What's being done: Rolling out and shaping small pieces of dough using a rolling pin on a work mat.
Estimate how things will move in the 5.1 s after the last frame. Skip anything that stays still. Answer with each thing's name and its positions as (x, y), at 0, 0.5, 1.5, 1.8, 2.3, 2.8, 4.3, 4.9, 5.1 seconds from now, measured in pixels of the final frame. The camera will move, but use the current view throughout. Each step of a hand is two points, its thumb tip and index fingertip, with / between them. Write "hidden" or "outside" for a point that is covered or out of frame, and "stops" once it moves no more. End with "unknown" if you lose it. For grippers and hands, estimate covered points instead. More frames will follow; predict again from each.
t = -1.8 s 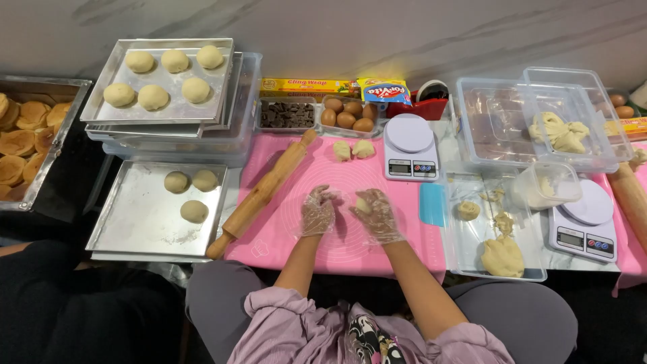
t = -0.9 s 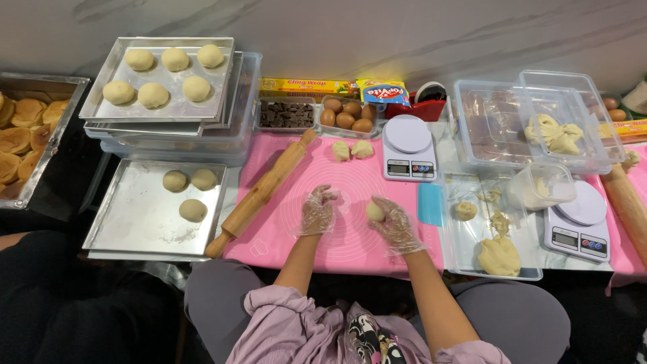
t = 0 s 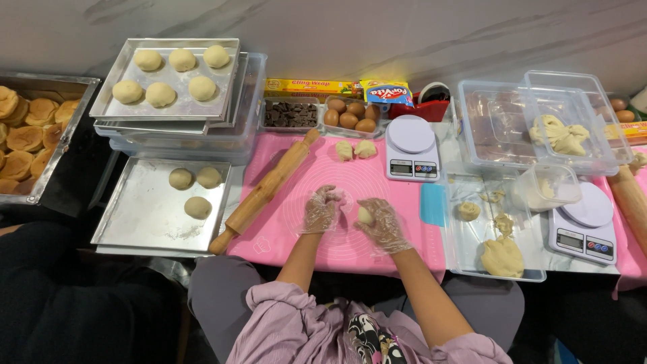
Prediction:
left hand: (331, 204)/(336, 186) (328, 201)/(333, 188) (325, 203)/(318, 184) stops
right hand: (351, 227)/(356, 201) (350, 211)/(357, 201) (359, 214)/(366, 203) (348, 222)/(349, 203) (359, 223)/(362, 203) (355, 215)/(367, 198) (342, 228)/(346, 217) (351, 228)/(357, 213) (352, 223)/(367, 214)

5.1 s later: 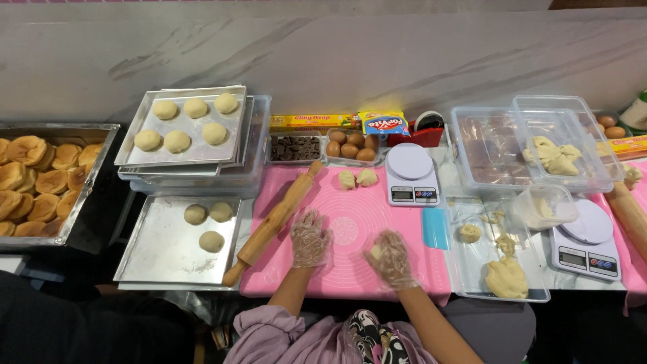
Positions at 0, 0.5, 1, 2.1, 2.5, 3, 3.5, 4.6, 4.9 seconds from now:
small pale dough ball: (378, 252) (373, 240) (377, 225) (375, 235) (374, 234) (373, 229) hidden (376, 234) (376, 233)
right hand: (359, 250)/(374, 240) (354, 243)/(363, 228) (362, 224)/(370, 210) (357, 251)/(373, 218) (361, 246)/(376, 215) (355, 230)/(364, 218) (352, 239)/(357, 233) (360, 238)/(367, 223) (364, 236)/(368, 222)

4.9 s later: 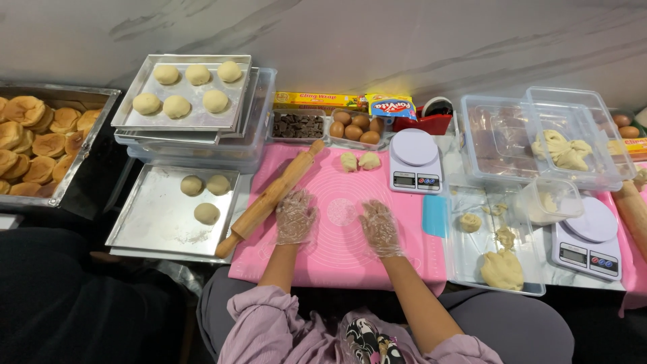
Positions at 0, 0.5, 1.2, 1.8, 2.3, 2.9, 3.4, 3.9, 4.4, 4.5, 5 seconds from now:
small pale dough ball: (370, 214) (368, 215) (371, 222) (370, 221) (369, 220) hidden hidden hidden hidden hidden (383, 218)
left hand: (313, 209)/(310, 197) (313, 210)/(310, 198) (312, 209)/(309, 196) (310, 208)/(307, 197) (324, 208)/(313, 192) (325, 209)/(314, 193) stops
right hand: (358, 217)/(363, 204) (361, 222)/(359, 204) (357, 220)/(364, 207) (355, 236)/(359, 226) (353, 223)/(365, 203) (342, 236)/(345, 228) (351, 235)/(352, 224) (357, 234)/(360, 224) (360, 228)/(365, 214) (354, 216)/(364, 204) (370, 223)/(382, 204)

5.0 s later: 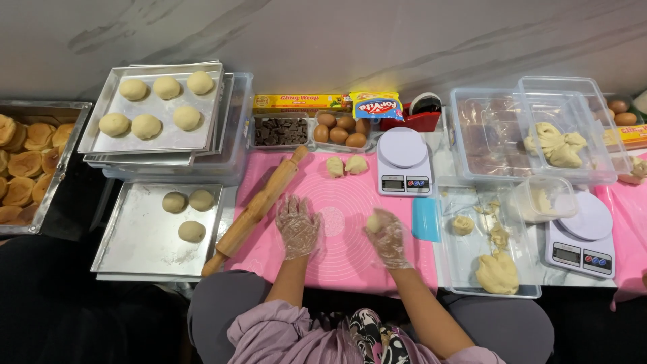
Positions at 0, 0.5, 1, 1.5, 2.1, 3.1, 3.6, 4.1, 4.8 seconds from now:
left hand: (317, 214)/(306, 199) (317, 215)/(305, 199) (317, 215)/(306, 199) (318, 215)/(306, 199) (319, 215)/(306, 199) (335, 227)/(336, 210) stops
right hand: (360, 228)/(372, 208) (357, 239)/(380, 206) (359, 238)/(358, 212) (356, 230)/(361, 209) (351, 226)/(351, 220) (343, 222)/(353, 208) (344, 222)/(353, 209) (352, 228)/(361, 227) (370, 245)/(384, 219)

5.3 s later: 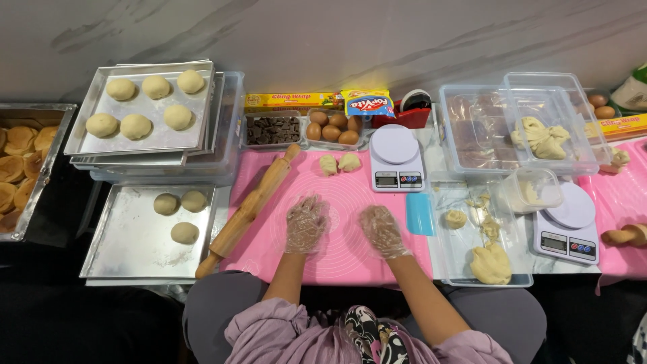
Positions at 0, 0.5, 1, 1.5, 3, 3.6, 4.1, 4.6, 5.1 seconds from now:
left hand: (326, 221)/(326, 205) (308, 210)/(304, 196) (307, 210)/(304, 195) (308, 217)/(305, 197) (313, 224)/(308, 202) stops
right hand: (361, 222)/(360, 213) (335, 229)/(345, 217) (324, 229)/(332, 214) (321, 233)/(327, 222) (342, 228)/(349, 210) (331, 214)/(341, 200) (324, 225)/(337, 207) (327, 229)/(331, 212) (324, 233)/(328, 221)

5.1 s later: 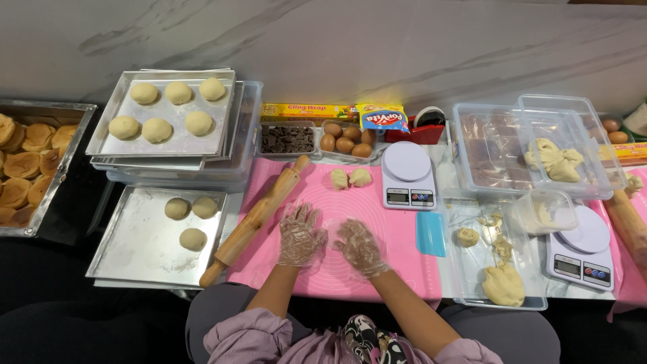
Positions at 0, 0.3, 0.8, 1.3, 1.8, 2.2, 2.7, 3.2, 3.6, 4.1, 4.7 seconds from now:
right hand: (332, 244)/(337, 232) (348, 234)/(359, 217) (349, 234)/(361, 221) (346, 233)/(357, 218) (345, 233)/(357, 219) (354, 243)/(368, 228) (355, 242)/(362, 225) (350, 247)/(362, 228) (355, 250)/(351, 234) (354, 247)/(357, 239) (355, 240)/(363, 230)

